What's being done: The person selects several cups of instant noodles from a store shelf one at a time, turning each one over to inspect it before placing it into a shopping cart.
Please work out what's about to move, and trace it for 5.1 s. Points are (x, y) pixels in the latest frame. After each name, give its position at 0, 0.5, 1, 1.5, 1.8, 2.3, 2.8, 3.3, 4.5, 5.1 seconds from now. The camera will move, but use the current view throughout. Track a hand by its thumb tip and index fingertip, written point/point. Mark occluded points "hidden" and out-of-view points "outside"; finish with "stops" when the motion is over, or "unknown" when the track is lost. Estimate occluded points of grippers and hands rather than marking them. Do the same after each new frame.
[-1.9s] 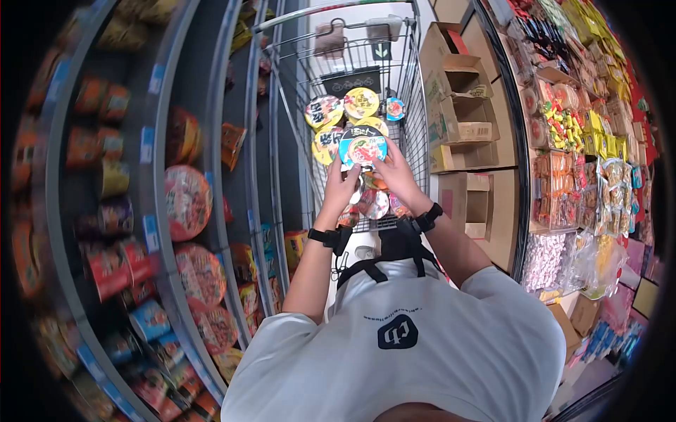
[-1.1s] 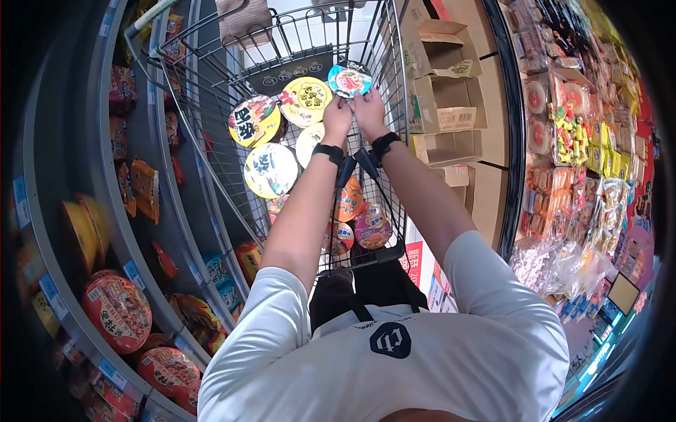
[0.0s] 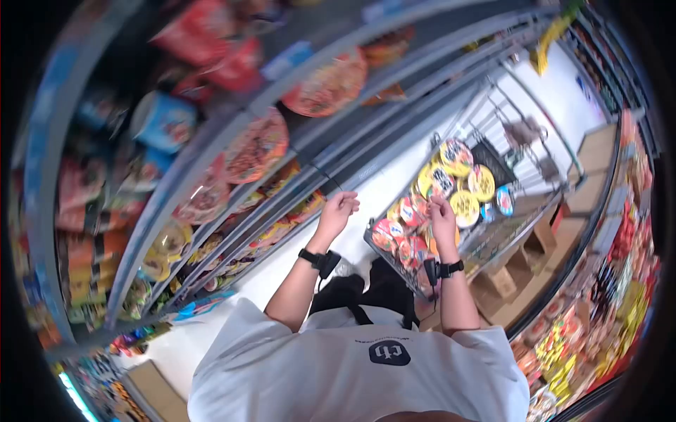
blue and black noodle cup: (165, 121) (165, 121) (165, 121) (161, 119) (162, 107) (180, 152) (267, 230) (300, 260) (368, 311) (368, 316)
left hand: (352, 197)/(356, 193) (221, 239)/(226, 229) (166, 192)/(147, 169) (168, 170)/(139, 152) (165, 167)/(143, 153) (179, 233)/(149, 176) (229, 248)/(240, 217) (276, 298)/(271, 263) (348, 354)/(350, 313) (356, 358)/(351, 324)
right hand: (433, 201)/(430, 197) (283, 173)/(280, 162) (160, 147)/(171, 96) (152, 147)/(151, 94) (146, 146)/(146, 85) (158, 194)/(189, 104) (259, 246)/(261, 230) (303, 297)/(300, 259) (394, 364)/(385, 309) (388, 359)/(395, 311)

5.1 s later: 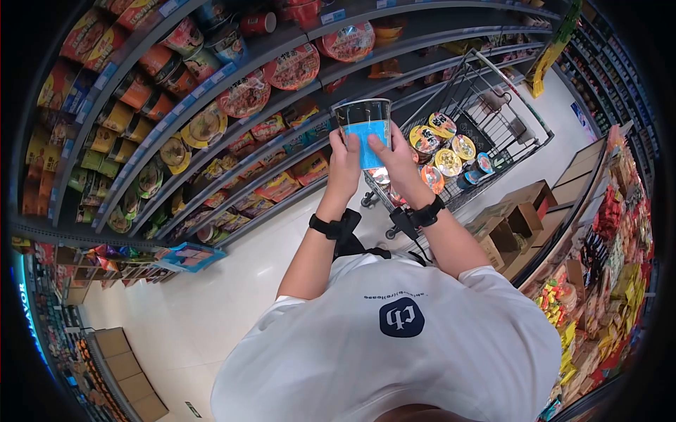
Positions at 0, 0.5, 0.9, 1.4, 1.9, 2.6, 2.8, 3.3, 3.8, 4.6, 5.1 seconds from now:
blue and black noodle cup: (363, 134) (366, 138) (367, 138) (368, 138) (373, 133) (372, 144) (372, 144) (381, 136) (374, 145) (386, 128) (433, 155)
left hand: (354, 132)/(351, 130) (359, 134)/(352, 129) (360, 135)/(345, 125) (368, 138)/(349, 125) (373, 141)/(348, 118) (378, 161)/(360, 117) (379, 163)/(359, 120) (379, 151)/(352, 110) (349, 125)/(363, 149) (365, 97)/(376, 104) (421, 162)/(430, 129)
right hand: (378, 131)/(382, 115) (382, 138)/(385, 116) (387, 139)/(384, 121) (395, 135)/(384, 119) (385, 142)/(389, 115) (375, 162)/(385, 114) (377, 161)/(385, 116) (392, 131)/(406, 103) (398, 130)/(389, 142) (408, 108)/(402, 115) (436, 145)/(450, 144)

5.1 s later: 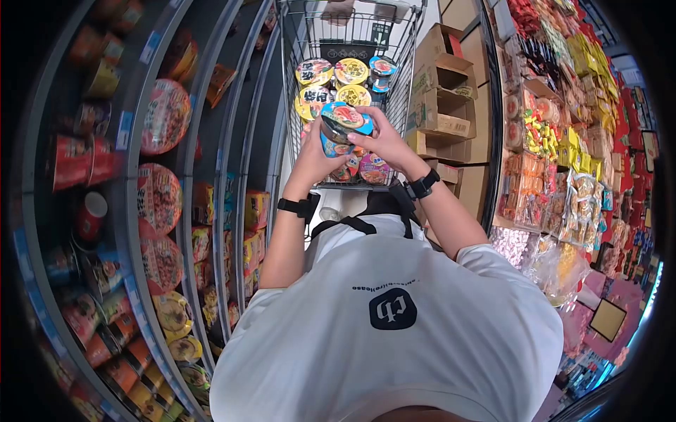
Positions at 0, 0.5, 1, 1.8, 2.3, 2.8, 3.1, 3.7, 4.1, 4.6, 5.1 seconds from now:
blue and black noodle cup: (345, 128) (390, 98) (383, 96) (377, 105) stops
left hand: (349, 160)/(323, 116) (390, 110)/(383, 93) (380, 94)/(375, 93) (389, 110)/(386, 114) (388, 116)/(385, 119) (383, 115)/(379, 114) (358, 126)/(353, 125) (285, 298)/(288, 295) (299, 306)/(303, 302) (260, 307)/(261, 302) (127, 304)/(118, 310)
right hand: (350, 136)/(357, 114) (403, 96)/(413, 85) (392, 79)/(391, 80) (381, 97)/(374, 99) (384, 99)/(380, 100) (385, 102)/(385, 102) (380, 107)/(379, 104) (383, 193)/(377, 189) (355, 201)/(354, 194) (211, 250)/(199, 223) (109, 275)/(87, 251)

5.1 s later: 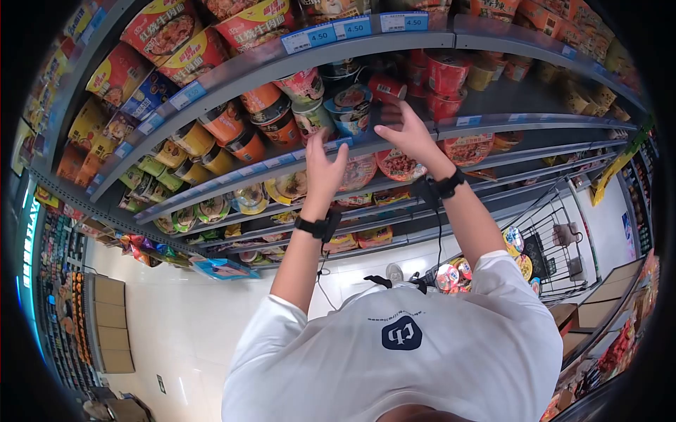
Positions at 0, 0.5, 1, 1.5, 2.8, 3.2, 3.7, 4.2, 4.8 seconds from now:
blue and black noodle cup: (350, 110) (361, 103) (376, 170) (390, 222) (438, 280) (439, 283) (438, 284) (467, 275) (476, 291)
left hand: (345, 146)/(330, 133) (367, 132)/(333, 106) (369, 183)/(363, 161) (388, 237)/(381, 210) (433, 293)/(421, 258) (429, 294)/(421, 263) (430, 290)/(420, 267) (456, 268)/(462, 255) (473, 279)/(483, 262)
right hand: (378, 128)/(385, 99) (368, 127)/(386, 84) (401, 165)/(390, 154) (417, 226)/(411, 201) (455, 295)/(461, 257) (458, 296)/(458, 260) (454, 296)/(459, 258) (475, 296)/(503, 260) (473, 306)/(506, 285)

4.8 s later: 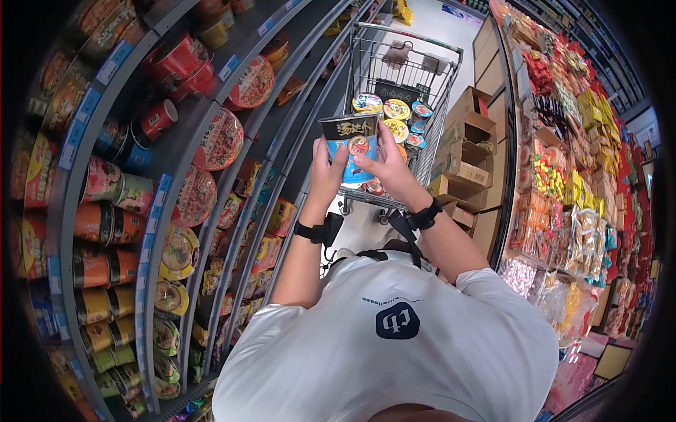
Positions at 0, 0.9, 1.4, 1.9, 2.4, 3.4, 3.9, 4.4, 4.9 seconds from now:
blue and black noodle cup: (352, 149) (448, 86) (454, 63) (429, 81) (421, 86) (408, 147) stops
left hand: (337, 145)/(334, 129) (409, 148)/(389, 115) (427, 135)/(415, 114) (425, 136)/(413, 126) (409, 135)/(406, 133) (349, 324)/(349, 325) (338, 322)/(343, 321) (315, 306)/(316, 306) (227, 293)/(227, 292)
right hand: (358, 157)/(368, 118) (402, 156)/(415, 123) (426, 130)/(429, 102) (426, 135)/(419, 119) (418, 136)/(419, 118) (397, 214)/(395, 210) (394, 214)/(395, 206) (397, 221)/(398, 218) (267, 187)/(261, 185)

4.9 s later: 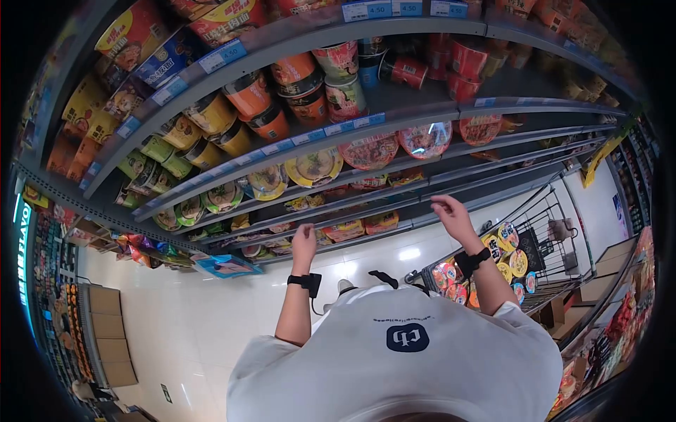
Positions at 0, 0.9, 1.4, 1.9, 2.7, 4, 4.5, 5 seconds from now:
pink and green noodle cup: (337, 60) (336, 57) (339, 53) (342, 59) (346, 67) (348, 150) (346, 171) (365, 180)
left hand: (313, 229)/(312, 228) (333, 72)/(313, 58) (342, 65)/(311, 54) (350, 76)/(312, 55) (359, 81)/(320, 53) (331, 163)/(326, 145) (323, 181)/(325, 164) (354, 195)/(346, 174)
right hand: (436, 208)/(433, 201) (344, 66)/(361, 36) (344, 67)/(358, 37) (345, 66)/(367, 35) (344, 77)/(361, 34) (360, 161)/(367, 135) (343, 174)/(354, 154) (379, 192)/(378, 168)

